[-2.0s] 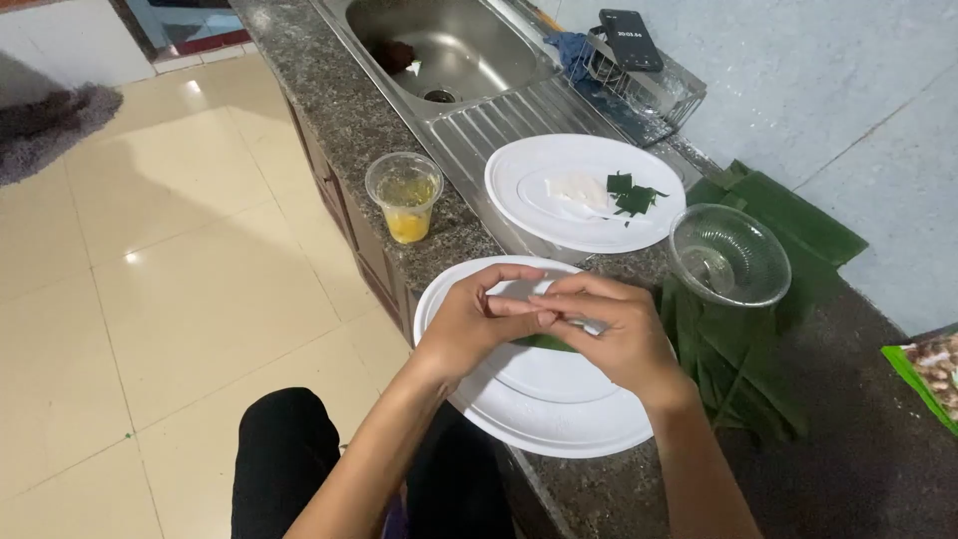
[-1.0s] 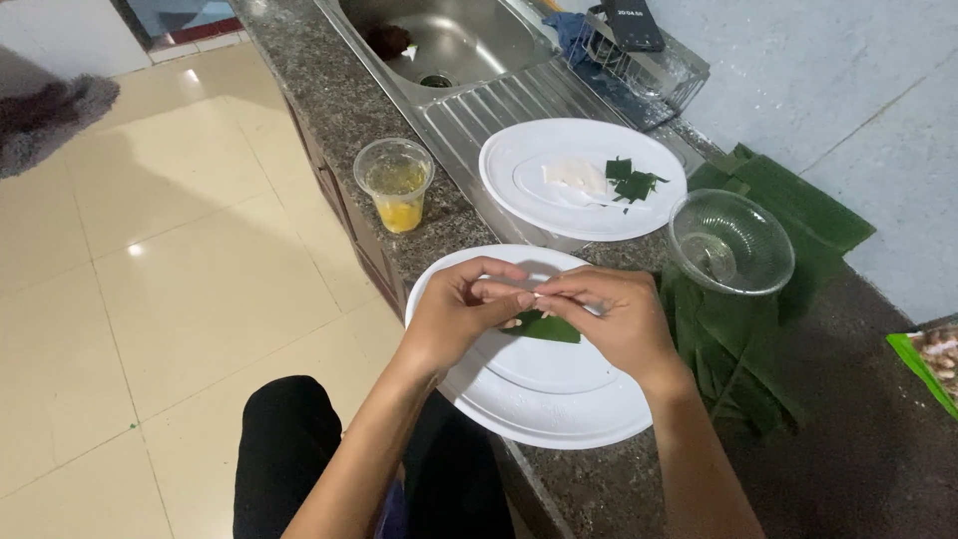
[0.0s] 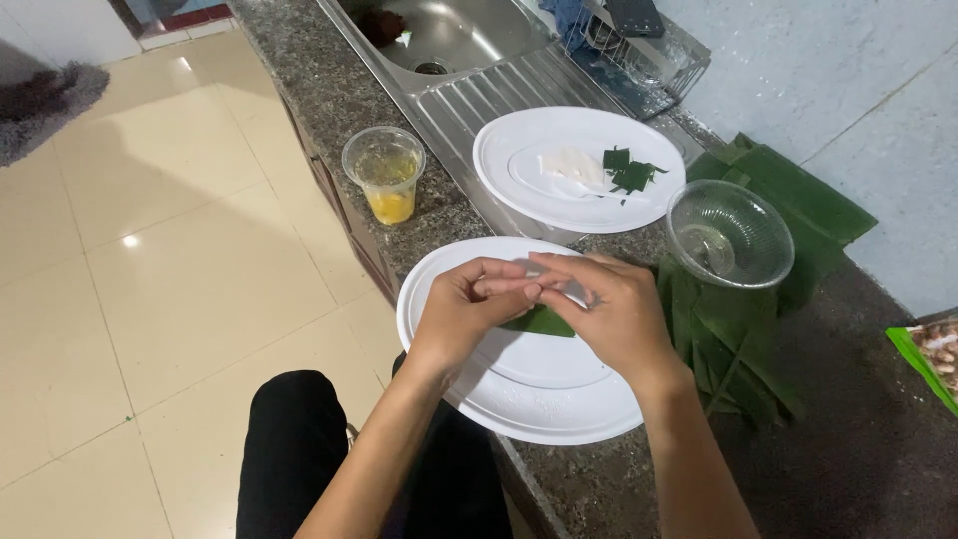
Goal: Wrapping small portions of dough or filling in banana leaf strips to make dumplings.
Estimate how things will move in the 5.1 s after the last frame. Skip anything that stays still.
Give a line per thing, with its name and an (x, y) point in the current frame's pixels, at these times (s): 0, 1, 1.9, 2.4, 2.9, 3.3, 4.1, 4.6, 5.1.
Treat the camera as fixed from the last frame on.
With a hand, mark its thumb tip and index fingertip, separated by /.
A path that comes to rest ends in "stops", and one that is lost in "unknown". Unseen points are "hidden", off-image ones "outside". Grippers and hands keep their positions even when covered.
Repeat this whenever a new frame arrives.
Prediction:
right hand: (543, 293)/(535, 259) (549, 291)/(541, 275) (553, 286)/(537, 283) (536, 297)/(531, 250) (547, 288)/(537, 279) (554, 285)/(546, 277) (538, 292)/(529, 265) (545, 287)/(536, 279) (555, 282)/(544, 266)

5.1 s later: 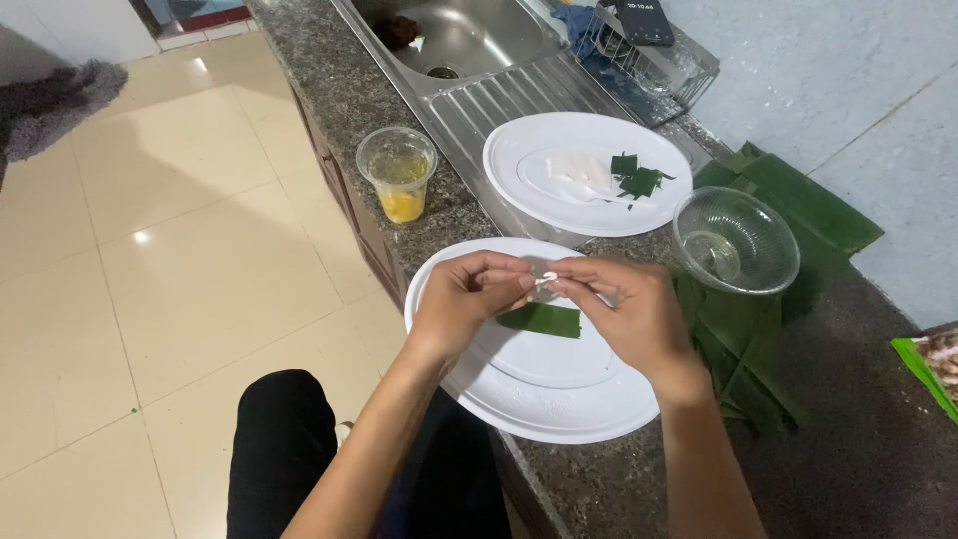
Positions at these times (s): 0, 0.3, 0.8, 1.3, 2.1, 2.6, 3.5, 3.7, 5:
left hand: (530, 286)/(527, 269) (535, 285)/(531, 268) (551, 310)/(536, 266) (549, 313)/(541, 261) (556, 314)/(541, 242) (553, 309)/(543, 244) (559, 311)/(550, 245) (561, 309)/(553, 246) (535, 294)/(537, 277)
right hand: (561, 283)/(550, 268) (551, 285)/(543, 274) (542, 314)/(531, 293) (540, 311)/(530, 300) (545, 294)/(540, 295) (541, 294)/(536, 290) (549, 293)/(529, 289) (553, 289)/(533, 287) (557, 284)/(545, 276)

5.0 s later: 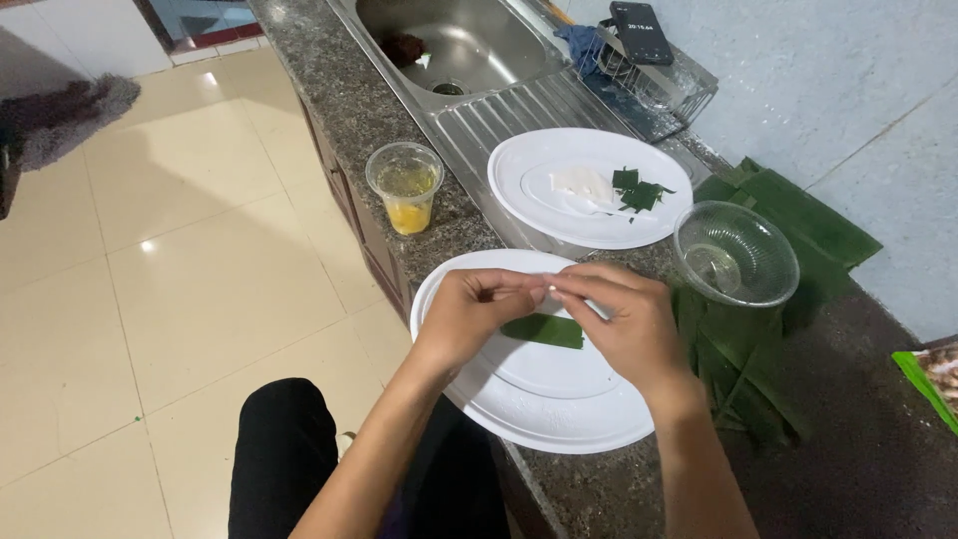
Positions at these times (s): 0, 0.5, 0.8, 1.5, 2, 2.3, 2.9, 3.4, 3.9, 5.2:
right hand: (560, 295)/(549, 286) (549, 301)/(549, 255) (556, 294)/(548, 284) (564, 289)/(557, 286) (557, 296)/(548, 266) (552, 299)/(545, 272) (561, 295)/(553, 286) (567, 294)/(557, 284) (562, 298)/(552, 282) (567, 290)/(560, 283)

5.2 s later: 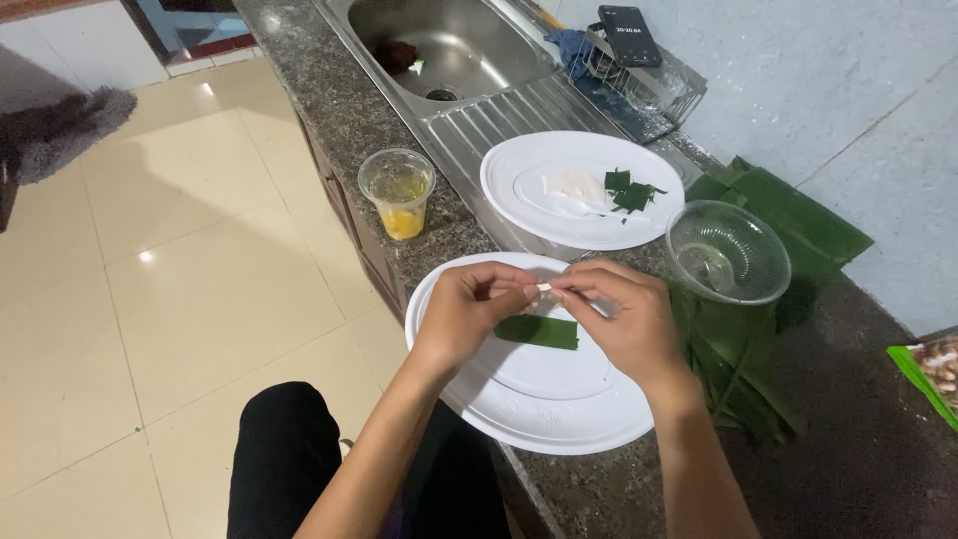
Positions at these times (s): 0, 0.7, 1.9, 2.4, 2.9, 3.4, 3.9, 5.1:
left hand: (535, 297)/(533, 283) (536, 302)/(530, 272) (546, 298)/(540, 273) (544, 304)/(528, 268) (546, 315)/(532, 262) (552, 315)/(539, 261) (549, 315)/(536, 259) (533, 307)/(531, 290)
right hand: (560, 290)/(553, 283) (551, 299)/(542, 261) (544, 295)/(538, 268) (541, 305)/(534, 291) (535, 308)/(530, 297) (538, 305)/(527, 296) (537, 304)/(530, 295) (555, 298)/(547, 277)

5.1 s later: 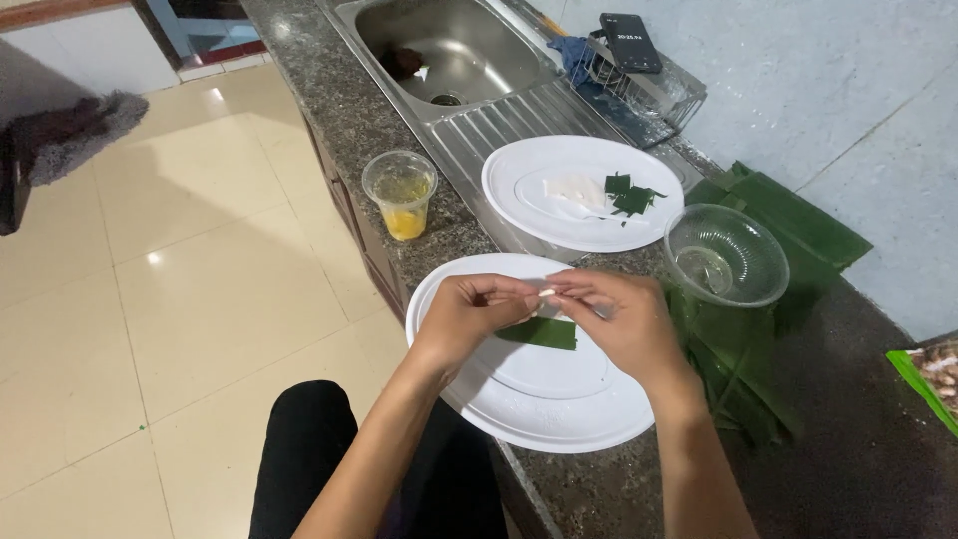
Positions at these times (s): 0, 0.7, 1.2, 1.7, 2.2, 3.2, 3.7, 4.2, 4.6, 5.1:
small white dough piece: (546, 292) (539, 298) hidden hidden hidden (532, 336) (520, 344) stops
left hand: (535, 310)/(533, 294) (536, 303)/(528, 280) (548, 311)/(534, 276) (548, 316)/(536, 272) (548, 315)/(534, 268) (515, 346)/(507, 310) (523, 373)/(509, 315) stops
right hand: (556, 301)/(548, 281) (545, 310)/(535, 288) (540, 306)/(534, 297) (542, 308)/(536, 296) (549, 314)/(537, 298) (554, 343)/(542, 331) (539, 348)/(526, 340) (539, 351)/(530, 348) stops

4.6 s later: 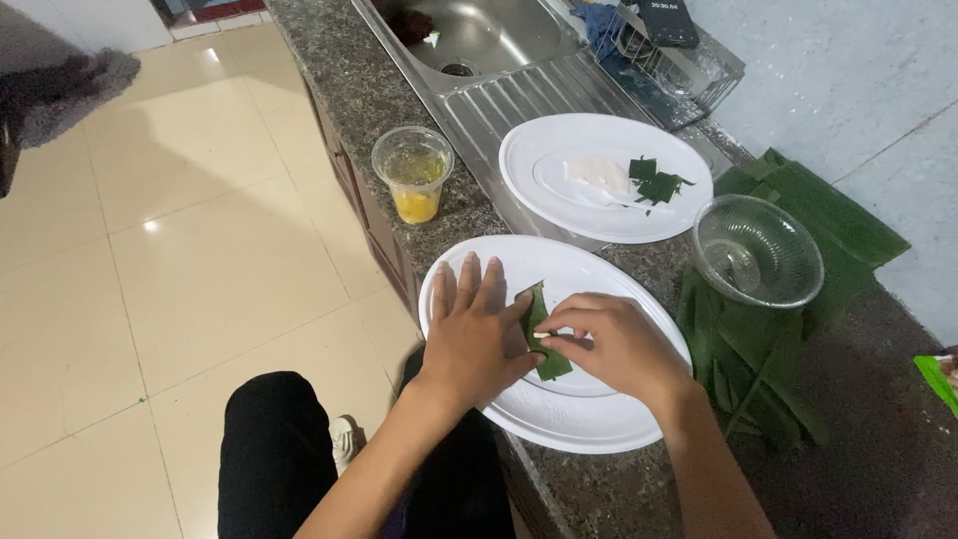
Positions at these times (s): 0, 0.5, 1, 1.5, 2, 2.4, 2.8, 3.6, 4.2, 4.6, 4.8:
white plastic spoon: (612, 198) (612, 198) (613, 194) (621, 191) (571, 327) (566, 330) stops
right hand: (554, 344)/(546, 337) (554, 341)/(542, 338) (621, 213)/(621, 186) (632, 208)/(611, 173) (596, 351)/(564, 341) (592, 353)/(558, 347) (591, 342)/(556, 334) stops

